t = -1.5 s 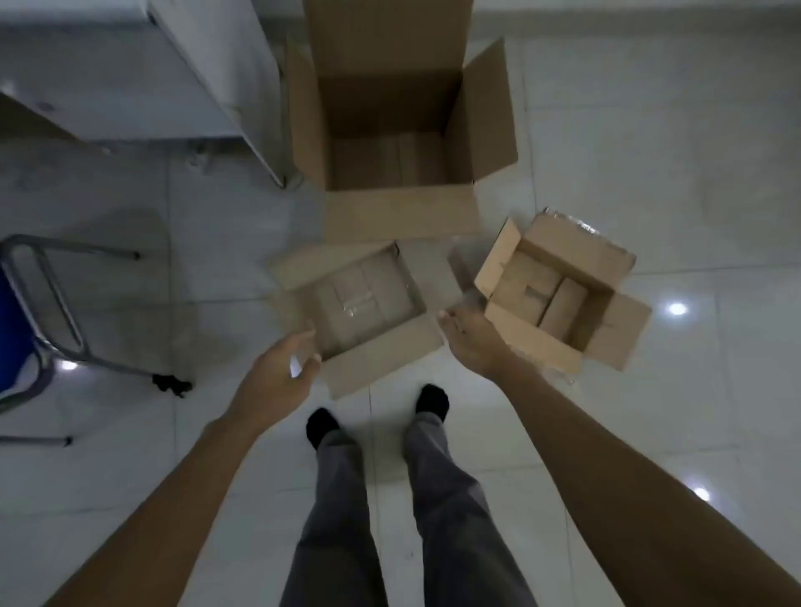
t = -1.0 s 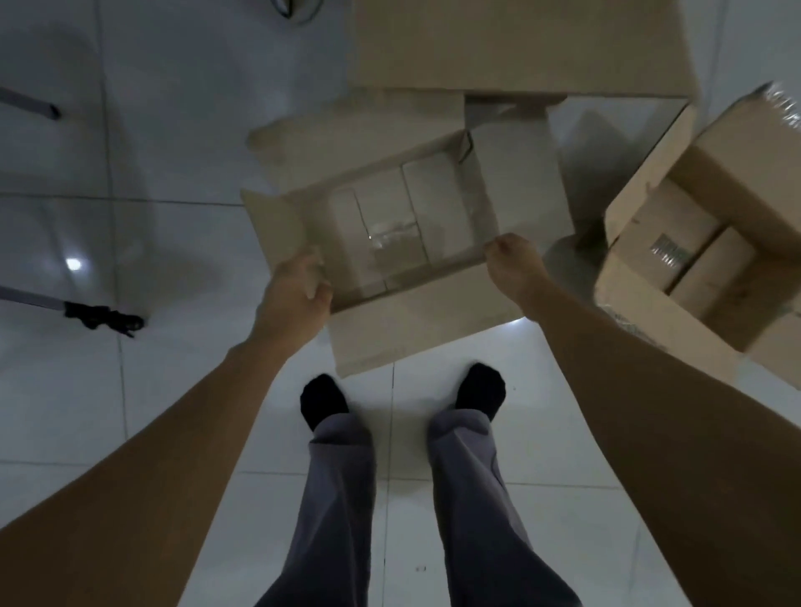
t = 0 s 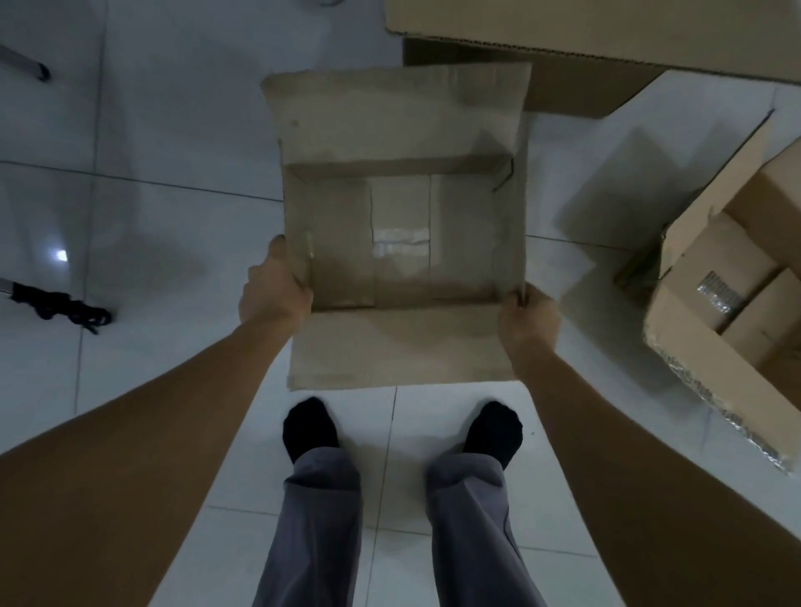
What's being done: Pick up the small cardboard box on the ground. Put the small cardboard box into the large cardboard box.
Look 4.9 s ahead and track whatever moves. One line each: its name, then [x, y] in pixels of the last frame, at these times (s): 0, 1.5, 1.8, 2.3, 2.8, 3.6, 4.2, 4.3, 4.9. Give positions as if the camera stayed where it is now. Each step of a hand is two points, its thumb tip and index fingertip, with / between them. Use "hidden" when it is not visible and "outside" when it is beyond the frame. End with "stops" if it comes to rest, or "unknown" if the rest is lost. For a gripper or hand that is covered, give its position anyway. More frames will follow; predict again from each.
small grayish cardboard box: [400, 235] [350, 279] stops
small tan cardboard box with taped flaps: [745, 294] [745, 294] [745, 294] [745, 294] [743, 299] [674, 334] [684, 333] stops
left hand: [288, 281]/[285, 244] [582, 426]/[531, 345] [714, 407]/[644, 349] [700, 277]/[631, 252] [668, 309]/[670, 306] [584, 386]/[577, 378] [678, 538]/[628, 493] [657, 542]/[587, 476] [183, 372]/[162, 332]
right hand: [517, 297]/[500, 300] [716, 401]/[750, 391] outside outside outside outside/[795, 414] outside/[767, 527] [792, 551]/[746, 510] [489, 363]/[502, 346]

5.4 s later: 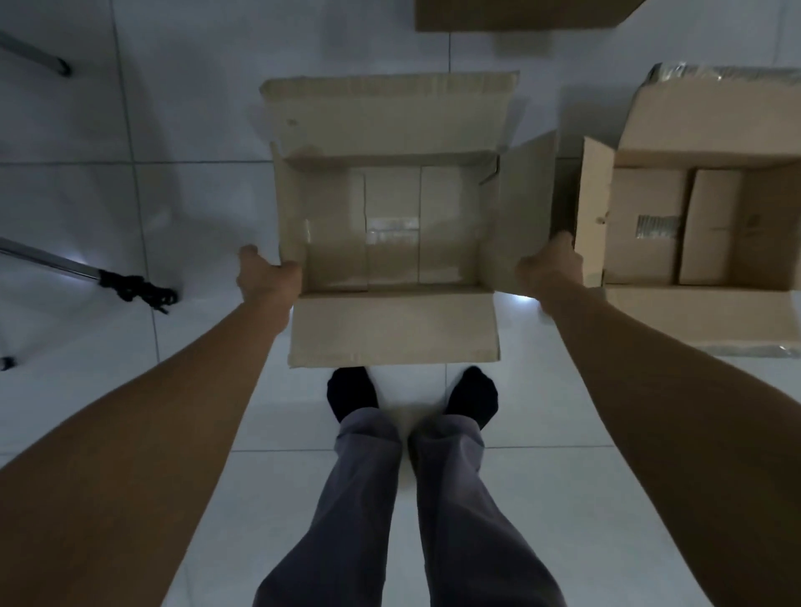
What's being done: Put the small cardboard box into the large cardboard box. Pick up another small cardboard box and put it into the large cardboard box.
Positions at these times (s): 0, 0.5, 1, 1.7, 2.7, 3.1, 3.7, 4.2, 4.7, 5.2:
small grayish cardboard box: [393, 225] [403, 272] [485, 258] hidden outside outside outside outside outside outside
left hand: [289, 266]/[255, 252] [232, 332]/[244, 335] unknown
right hand: [528, 268]/[551, 246] [596, 304]/[575, 300] unknown

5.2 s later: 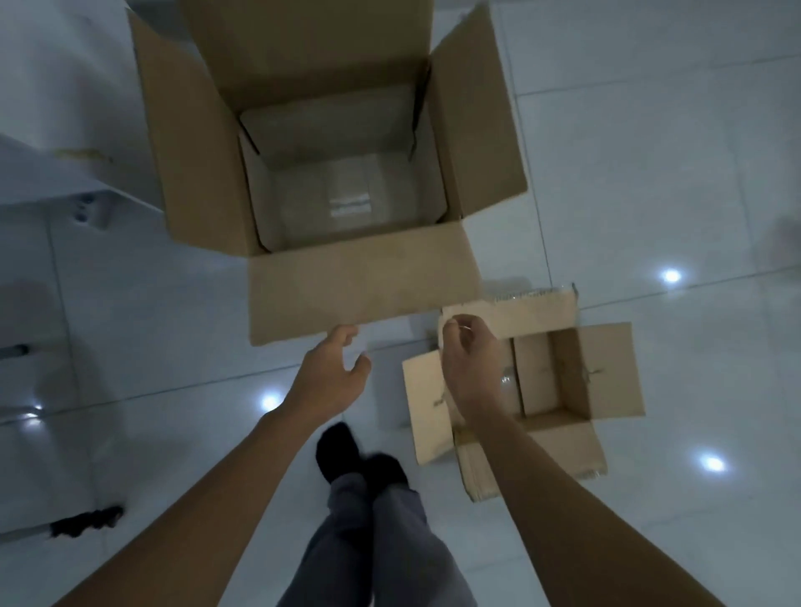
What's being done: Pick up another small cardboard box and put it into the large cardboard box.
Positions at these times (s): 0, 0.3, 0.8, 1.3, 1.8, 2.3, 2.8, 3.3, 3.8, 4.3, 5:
small tan cardboard box with taped flaps: [526, 386] [526, 386] [526, 386] [503, 376] [530, 433] [641, 557] [627, 412] [407, 206] [306, 91] [330, 152] [332, 154]
left hand: [367, 349]/[357, 325] [429, 435]/[419, 409] [473, 438]/[463, 419] [443, 416]/[417, 390] [480, 469]/[483, 481] outside unknown
right hand: [452, 321]/[449, 319] [541, 411]/[534, 407] [603, 415]/[602, 414] [611, 379]/[640, 368] [644, 453]/[644, 453] outside outside [765, 61]/[726, 93] [447, 66]/[444, 59] [427, 138]/[423, 136] [418, 139]/[423, 131]

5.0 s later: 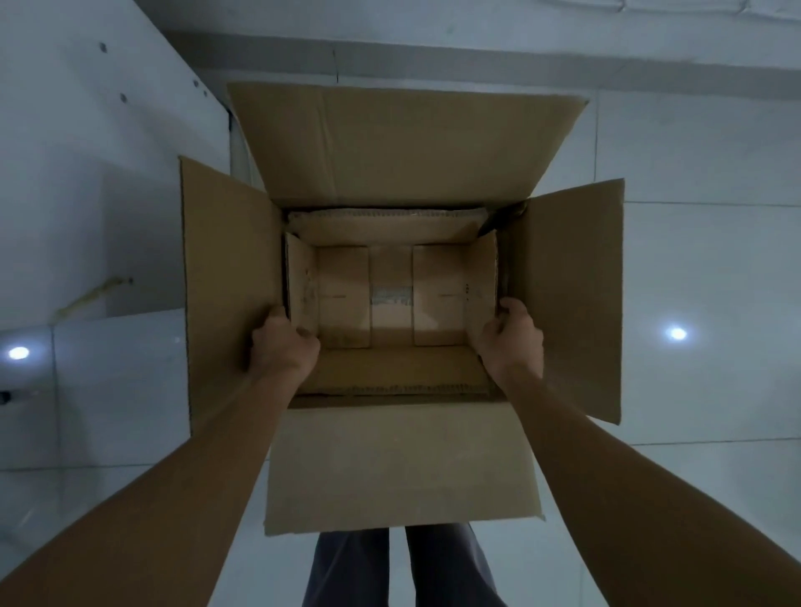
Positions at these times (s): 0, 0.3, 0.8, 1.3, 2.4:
small tan cardboard box with taped flaps: [392, 300] [391, 305] [394, 316] [393, 300] [352, 135]
large brown cardboard box: [398, 303] [398, 303] [402, 306] [403, 281] [355, 109]
left hand: [301, 331]/[294, 324] [301, 365]/[290, 344] [391, 459]/[349, 370] [371, 410]/[340, 334] [328, 232]/[289, 148]
right hand: [499, 320]/[503, 299] [504, 337]/[511, 318] [424, 449]/[443, 384] [420, 405]/[454, 349] [379, 226]/[417, 153]

